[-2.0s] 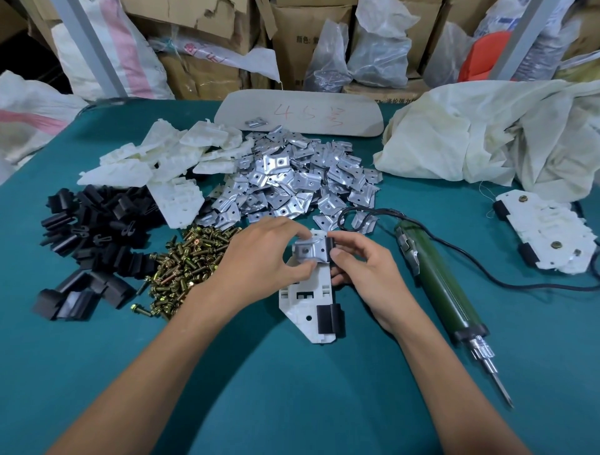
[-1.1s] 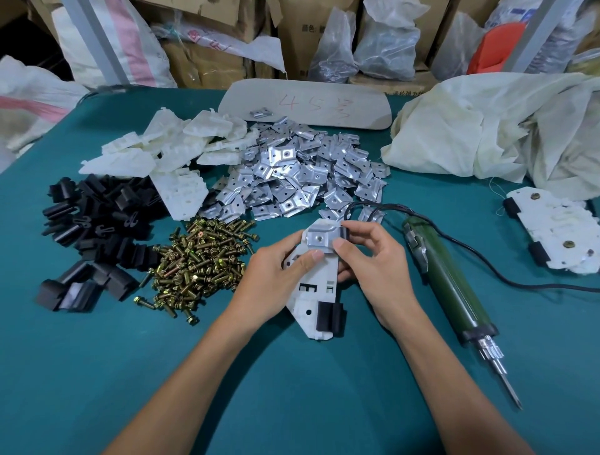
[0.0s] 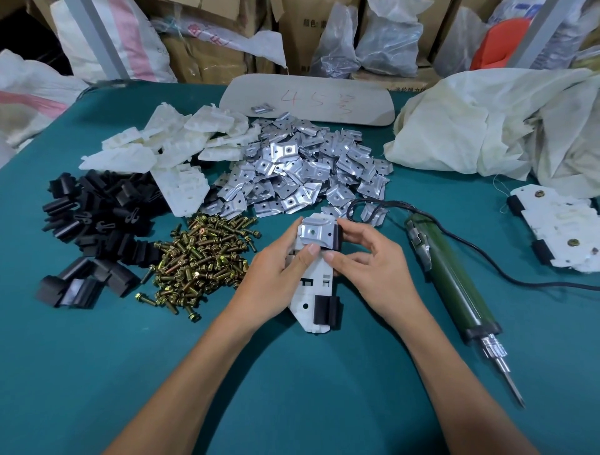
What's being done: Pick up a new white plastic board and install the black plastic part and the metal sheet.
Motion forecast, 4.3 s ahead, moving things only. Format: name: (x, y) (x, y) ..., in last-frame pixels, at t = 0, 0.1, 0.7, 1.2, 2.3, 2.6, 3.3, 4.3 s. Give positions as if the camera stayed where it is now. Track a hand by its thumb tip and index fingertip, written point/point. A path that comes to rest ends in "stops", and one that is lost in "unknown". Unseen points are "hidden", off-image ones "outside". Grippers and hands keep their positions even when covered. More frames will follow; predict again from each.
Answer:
silver metal sheet: hidden hidden hidden hidden (271, 215) (271, 215) (291, 218) (327, 298)
left hand: (322, 240)/(310, 210) (322, 241)/(310, 212) (319, 243)/(314, 209) (323, 247)/(316, 211) (242, 194)/(224, 168) (243, 182)/(235, 167) (290, 231)/(299, 195) (307, 292)/(309, 241)
right hand: (324, 252)/(336, 218) (327, 253)/(337, 218) (338, 252)/(337, 219) (340, 253)/(337, 221) (344, 245)/(346, 217) (343, 245)/(346, 217) (343, 246)/(344, 219) (364, 272)/(359, 257)

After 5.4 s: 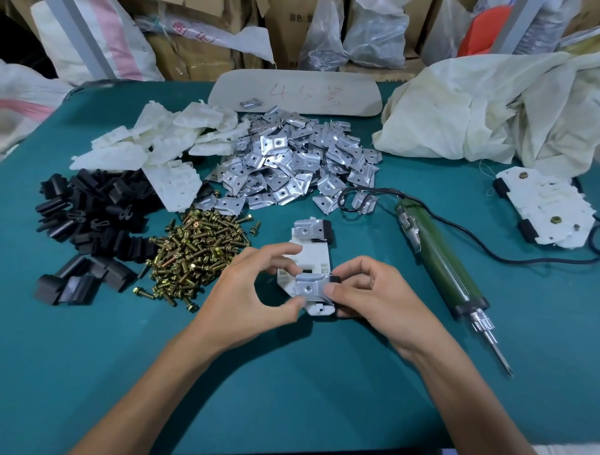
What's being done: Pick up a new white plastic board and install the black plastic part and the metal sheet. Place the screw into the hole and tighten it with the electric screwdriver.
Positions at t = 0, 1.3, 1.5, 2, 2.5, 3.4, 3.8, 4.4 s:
white plastic board with black clips: (306, 267) (306, 194) (304, 194) (303, 199) (318, 232) (316, 280) stops
silver metal sheet: (308, 230) (316, 153) (314, 156) (302, 161) hidden hidden hidden hidden
silver metal sheet: (312, 287) (301, 199) (299, 199) (306, 209) hidden hidden hidden hidden
brass screw: hidden hidden hidden hidden hidden (250, 222) (311, 211) (356, 271)
brass screw: hidden hidden hidden hidden hidden (236, 229) (248, 240) (255, 238)
left hand: (304, 302)/(302, 250) (302, 234)/(291, 192) (301, 232)/(292, 194) (287, 225)/(280, 190) (309, 230)/(308, 215) (246, 230)/(241, 225) (247, 233)/(249, 234) (263, 242)/(266, 226)
right hand: (323, 288)/(332, 279) (330, 227)/(335, 211) (323, 227)/(332, 209) (326, 227)/(333, 208) (361, 204)/(342, 218) (251, 227)/(246, 219) (317, 209)/(307, 210) (362, 262)/(350, 262)

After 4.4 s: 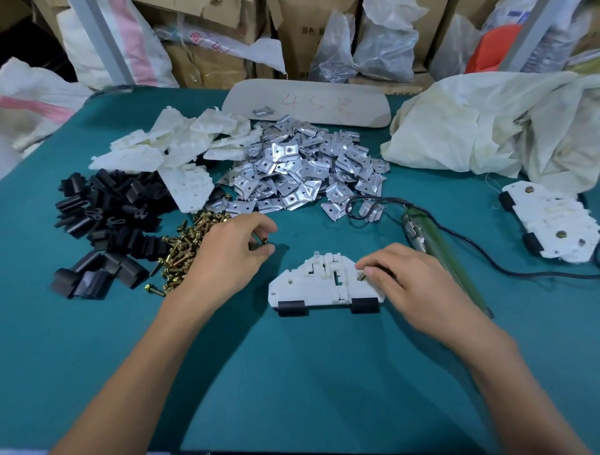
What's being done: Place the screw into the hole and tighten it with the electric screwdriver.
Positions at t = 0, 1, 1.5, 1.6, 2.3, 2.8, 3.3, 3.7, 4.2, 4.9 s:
brass screw: (264, 241) (290, 275) (290, 276) (291, 278) hidden hidden hidden hidden hidden hidden
green electric screwdriver: (452, 272) (452, 272) (452, 272) (452, 272) (448, 276) (471, 258) (466, 147) (457, 155) (433, 153) (420, 156)
left hand: (272, 245)/(275, 230) (298, 283)/(299, 262) (294, 283)/(300, 260) (296, 285)/(301, 259) (351, 307)/(334, 242) (351, 306)/(332, 246) stops
right hand: (368, 268)/(356, 268) (359, 284)/(354, 269) (358, 284)/(357, 272) (359, 285)/(354, 273) (425, 274)/(447, 245) (463, 245)/(442, 241) (435, 129)/(420, 151) (424, 140)/(414, 162) (363, 171)/(367, 178) (355, 170)/(375, 185)

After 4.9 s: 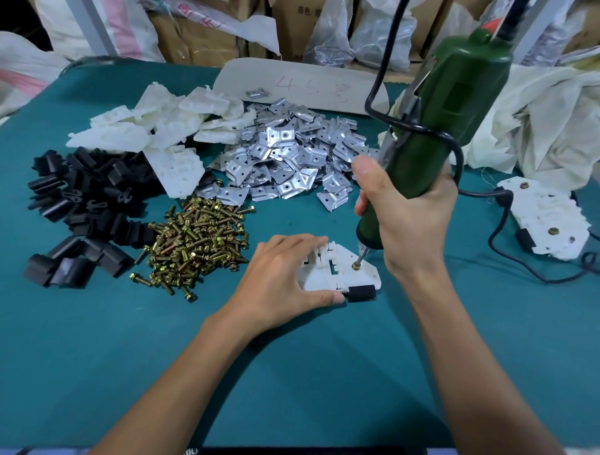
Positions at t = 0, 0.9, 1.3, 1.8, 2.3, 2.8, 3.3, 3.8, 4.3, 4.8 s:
white plastic board with black clips: (327, 272) (327, 272) (327, 272) (315, 290) (336, 285) (327, 271) stops
brass screw: (356, 265) (356, 265) (356, 265) (318, 246) (316, 243) hidden hidden hidden hidden hidden
brass screw: hidden hidden hidden (302, 312) (340, 309) (361, 265) stops
green electric screwdriver: (432, 145) (432, 144) (436, 142) (532, 146) (504, 151) (489, 146) (469, 149) (461, 151) (462, 148) (457, 153)
left hand: (344, 297)/(326, 236) (342, 298)/(325, 236) (342, 299)/(326, 236) (341, 273)/(277, 259) (307, 297)/(357, 254) (355, 295)/(328, 247) (351, 292)/(328, 249) (351, 290)/(329, 246) stops
right hand: (360, 158)/(379, 174) (362, 156)/(372, 179) (366, 152)/(380, 172) (480, 119)/(469, 150) (445, 140)/(438, 162) (407, 142)/(414, 163) (400, 155)/(397, 172) (395, 159)/(391, 175) (401, 140)/(407, 158) (401, 153)/(411, 163)

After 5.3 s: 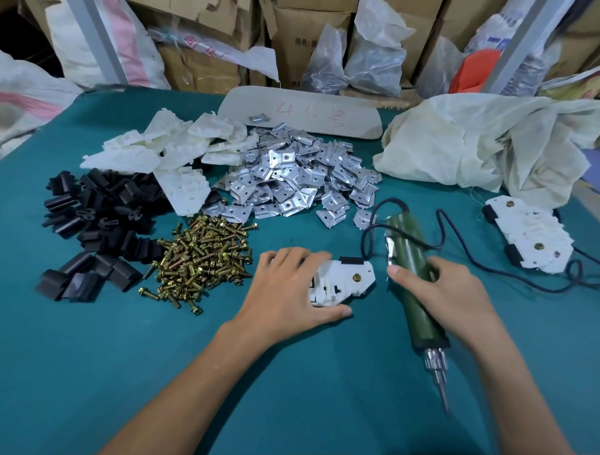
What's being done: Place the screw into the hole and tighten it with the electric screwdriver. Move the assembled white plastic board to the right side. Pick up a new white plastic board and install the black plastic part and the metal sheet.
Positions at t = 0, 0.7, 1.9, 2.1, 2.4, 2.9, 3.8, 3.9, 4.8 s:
white plastic board with black clips: (326, 282) (329, 262) (528, 194) stops
brass screw: (356, 278) (351, 246) hidden hidden hidden hidden hidden hidden hidden
green electric screwdriver: (418, 288) (430, 295) (427, 299) (424, 289) (459, 277) (461, 283) stops
white plastic board: hidden hidden (226, 142) (226, 142) (226, 142) (213, 138) (327, 237) (325, 231) (325, 274)
left hand: (351, 306)/(330, 254) (335, 288)/(319, 245) (324, 266)/(321, 244) (309, 249)/(309, 229) (224, 178)/(226, 157) (209, 146)/(210, 138) (290, 199)/(297, 206) (287, 198)/(295, 203) (296, 227)/(306, 207)
right hand: (388, 265)/(417, 290) (328, 283)/(319, 258) (398, 302)/(401, 252) (411, 316)/(403, 252) (423, 275)/(433, 235) (328, 251)/(323, 243) (364, 213)/(328, 217) (361, 214)/(330, 219) (316, 256)/(319, 241)

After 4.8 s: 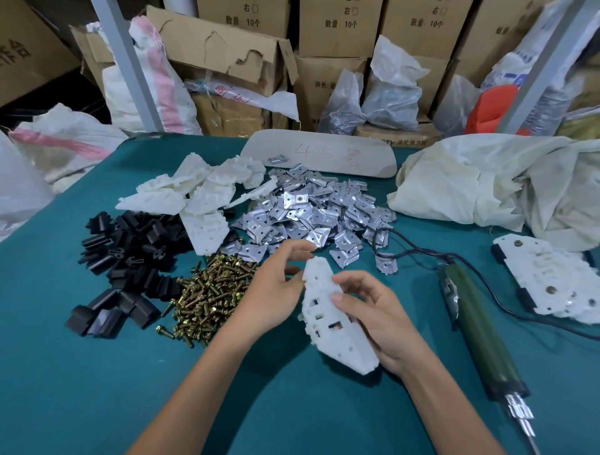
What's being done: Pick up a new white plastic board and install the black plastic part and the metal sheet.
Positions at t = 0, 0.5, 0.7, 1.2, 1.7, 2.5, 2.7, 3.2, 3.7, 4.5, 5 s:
white plastic board: (336, 319) (328, 329) (327, 334) (322, 327) (322, 327) (322, 327) (322, 327) (322, 327) (330, 325) (332, 321) (327, 312)
black plastic clip: hidden hidden hidden hidden hidden (175, 226) (233, 236) (371, 273) (371, 277) (350, 283) (338, 272)
black plastic clip: hidden hidden hidden hidden hidden (168, 226) (242, 250) (298, 261) (292, 274) stops
left hand: (308, 269)/(318, 250) (203, 249)/(207, 237) (183, 245)/(187, 235) (138, 241)/(130, 224) (182, 245)/(168, 219) (189, 239)/(181, 216) (248, 253)/(234, 222) (311, 275)/(300, 251) (361, 317)/(327, 285) (339, 293)/(332, 265) (331, 284)/(329, 266)
right hand: (327, 299)/(330, 285) (331, 308)/(326, 298) (333, 314)/(322, 298) (322, 307)/(341, 257) (331, 301)/(342, 264) (334, 299)/(339, 267) (331, 288)/(337, 267) (366, 279)/(371, 263) (376, 276)/(372, 265) (354, 281)/(352, 271) (358, 272)/(352, 267)

